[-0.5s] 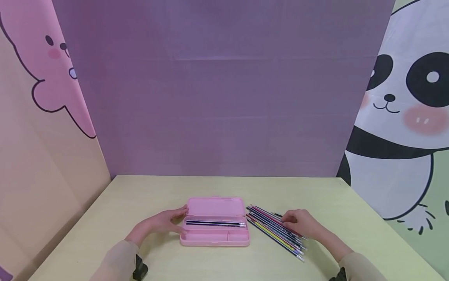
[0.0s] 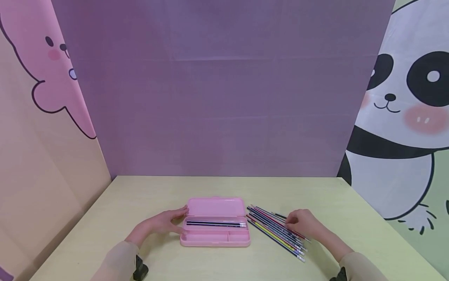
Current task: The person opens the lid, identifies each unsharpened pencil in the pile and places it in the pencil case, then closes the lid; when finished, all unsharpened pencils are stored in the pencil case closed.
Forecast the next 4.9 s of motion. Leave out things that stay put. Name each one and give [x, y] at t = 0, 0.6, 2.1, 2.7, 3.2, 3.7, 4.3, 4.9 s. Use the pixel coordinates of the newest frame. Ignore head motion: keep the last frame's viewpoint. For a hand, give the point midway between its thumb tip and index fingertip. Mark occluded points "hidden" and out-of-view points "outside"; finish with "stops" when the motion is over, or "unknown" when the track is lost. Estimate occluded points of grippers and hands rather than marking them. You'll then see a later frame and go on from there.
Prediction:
red striped pencil: [279, 222] [280, 222] [257, 208] [240, 209] [225, 210] [217, 217] [214, 227] [216, 227]
right hand: [291, 223] [293, 223] [275, 210] [258, 209] [244, 210] [236, 216] [232, 224] [236, 223]

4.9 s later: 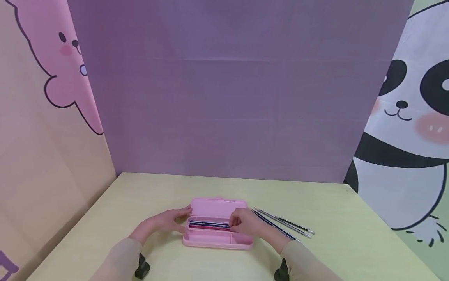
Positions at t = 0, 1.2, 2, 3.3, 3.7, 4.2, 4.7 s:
right hand: [239, 225] [249, 211] [268, 208] [282, 223] [285, 227] [289, 229] [291, 230]

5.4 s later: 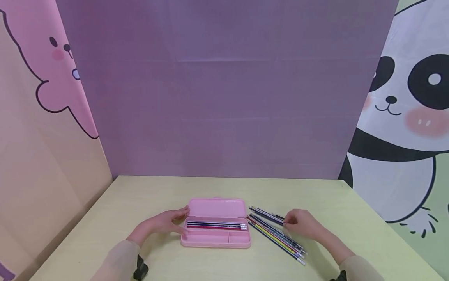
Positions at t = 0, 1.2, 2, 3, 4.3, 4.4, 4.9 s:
dark striped pencil: [277, 222] [263, 212] [247, 213] [222, 219] [217, 230] stops
right hand: [290, 223] [279, 212] [265, 212] [243, 216] [238, 224] stops

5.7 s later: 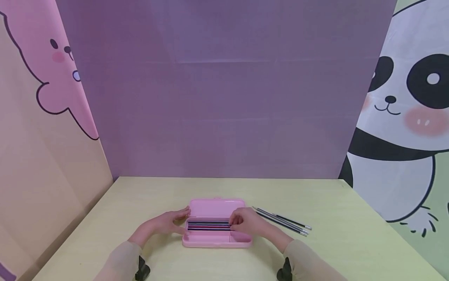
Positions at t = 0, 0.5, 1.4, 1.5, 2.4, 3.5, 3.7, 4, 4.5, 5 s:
right hand: [240, 223] [244, 215] [265, 209] [268, 210] [280, 222] [287, 230] [289, 230] [291, 232] [292, 232] [291, 224]

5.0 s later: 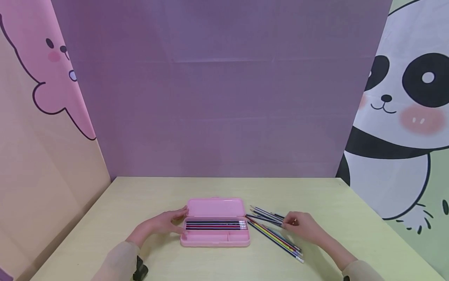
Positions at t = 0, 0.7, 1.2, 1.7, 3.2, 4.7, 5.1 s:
blue striped pencil: [275, 223] [268, 212] [258, 207] [241, 208] [216, 223] stops
right hand: [289, 223] [284, 212] [274, 209] [259, 209] [233, 219] [238, 216] [245, 212]

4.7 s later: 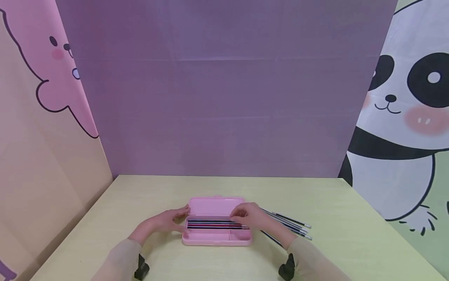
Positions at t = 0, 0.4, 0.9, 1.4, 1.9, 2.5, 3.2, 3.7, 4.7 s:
right hand: [240, 215] [247, 212] [257, 211] [267, 216] [272, 222] [279, 228] [284, 231] [285, 232] [290, 228]

